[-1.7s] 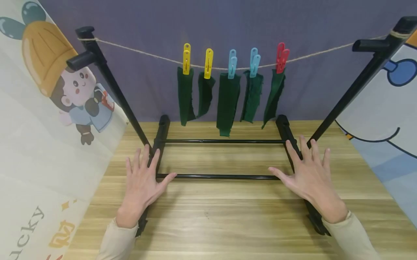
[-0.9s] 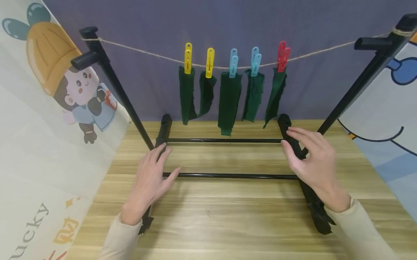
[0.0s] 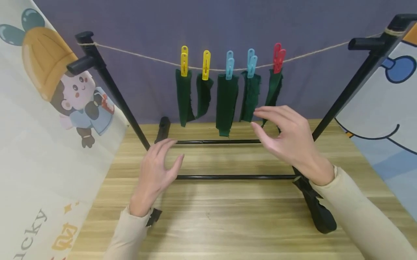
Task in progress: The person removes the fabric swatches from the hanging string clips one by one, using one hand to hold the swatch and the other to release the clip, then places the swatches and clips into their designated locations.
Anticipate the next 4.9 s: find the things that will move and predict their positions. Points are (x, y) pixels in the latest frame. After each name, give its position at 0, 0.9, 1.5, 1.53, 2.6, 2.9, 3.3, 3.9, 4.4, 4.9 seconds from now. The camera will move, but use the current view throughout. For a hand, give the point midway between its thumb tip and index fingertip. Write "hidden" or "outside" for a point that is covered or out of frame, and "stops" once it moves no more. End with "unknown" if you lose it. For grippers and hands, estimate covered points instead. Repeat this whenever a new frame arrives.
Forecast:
left hand: (180, 149) (183, 135) (182, 125) (181, 125) (179, 110) (181, 106) (183, 99) (182, 99) (181, 98) (183, 96)
right hand: (256, 120) (239, 105) (230, 88) (230, 86) (207, 61) (200, 55) (188, 56) (178, 54) (183, 55) (189, 54)

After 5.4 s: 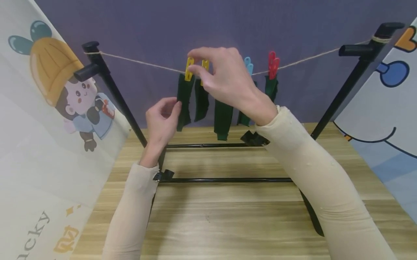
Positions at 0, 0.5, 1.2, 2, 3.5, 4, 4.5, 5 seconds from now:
yellow clothespin: (190, 69) (190, 64) (197, 64) (209, 88) (233, 126) (244, 139) (256, 149) (262, 157)
long green fabric swatch: (184, 103) (181, 103) (182, 119) (178, 129) (175, 150) (170, 157) (169, 164) (167, 171)
left hand: (181, 102) (178, 102) (176, 108) (172, 120) (168, 141) (164, 148) (163, 156) (163, 163)
right hand: (189, 61) (191, 55) (200, 55) (213, 81) (241, 123) (251, 137) (263, 145) (270, 155)

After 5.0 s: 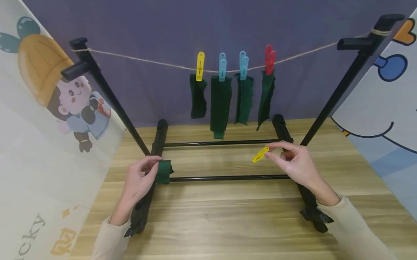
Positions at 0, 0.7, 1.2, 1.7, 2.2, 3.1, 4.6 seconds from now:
yellow clothespin: (261, 155) (266, 163) (271, 168) (273, 178) (278, 185) (282, 187) (282, 190)
long green fabric swatch: (164, 171) (165, 180) (163, 187) (163, 192) (163, 196) stops
left hand: (160, 162) (161, 172) (159, 180) (159, 185) (160, 189) (162, 192) (163, 185)
right hand: (269, 152) (276, 164) (282, 170) (284, 179) (289, 185) (292, 188) (287, 178)

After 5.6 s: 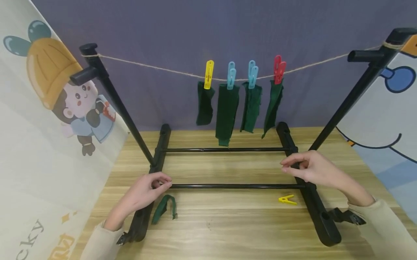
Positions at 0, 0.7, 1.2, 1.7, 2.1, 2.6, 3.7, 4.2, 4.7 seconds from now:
left hand: (172, 185) (183, 175) (189, 169) (193, 164) (195, 162) (199, 157) (195, 140) (194, 133) (196, 125)
right hand: (286, 169) (272, 155) (269, 150) (265, 140) (260, 134) (254, 128) (242, 111) (233, 100) (225, 88)

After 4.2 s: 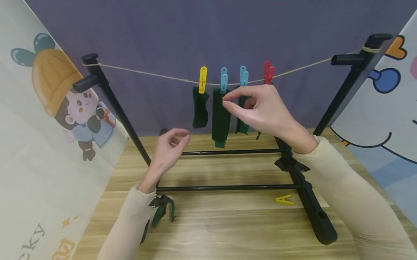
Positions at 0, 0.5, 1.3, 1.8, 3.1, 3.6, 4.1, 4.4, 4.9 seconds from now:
yellow clothespin: (203, 79) (203, 79) (203, 79) (203, 79) (203, 79) (205, 80) (205, 75) (209, 73) (215, 78)
short green fabric swatch: (200, 108) (200, 108) (200, 108) (200, 108) (204, 108) (203, 108) (200, 109) (200, 120) (200, 125)
left hand: (191, 136) (192, 128) (198, 120) (199, 113) (204, 109) (201, 110) (196, 111) (197, 113) (196, 119)
right hand: (226, 103) (218, 92) (203, 77) (205, 81) (203, 81) (205, 79) (209, 72) (213, 68) (220, 77)

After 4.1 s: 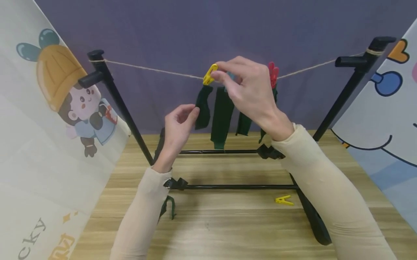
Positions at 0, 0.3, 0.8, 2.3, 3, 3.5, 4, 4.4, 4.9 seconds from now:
yellow clothespin: (210, 74) (213, 72) (219, 77) (230, 110) (231, 118) (237, 124) (239, 131) (240, 137) (245, 147)
short green fabric swatch: (203, 108) (204, 118) (203, 123) (197, 134) (194, 139) (196, 144) (194, 149) (193, 155) (191, 159)
left hand: (200, 109) (201, 112) (199, 117) (194, 132) (191, 136) (192, 141) (190, 148) (189, 154) (187, 159)
right hand: (214, 71) (219, 67) (226, 76) (236, 113) (236, 121) (242, 129) (247, 133) (249, 139) (254, 149)

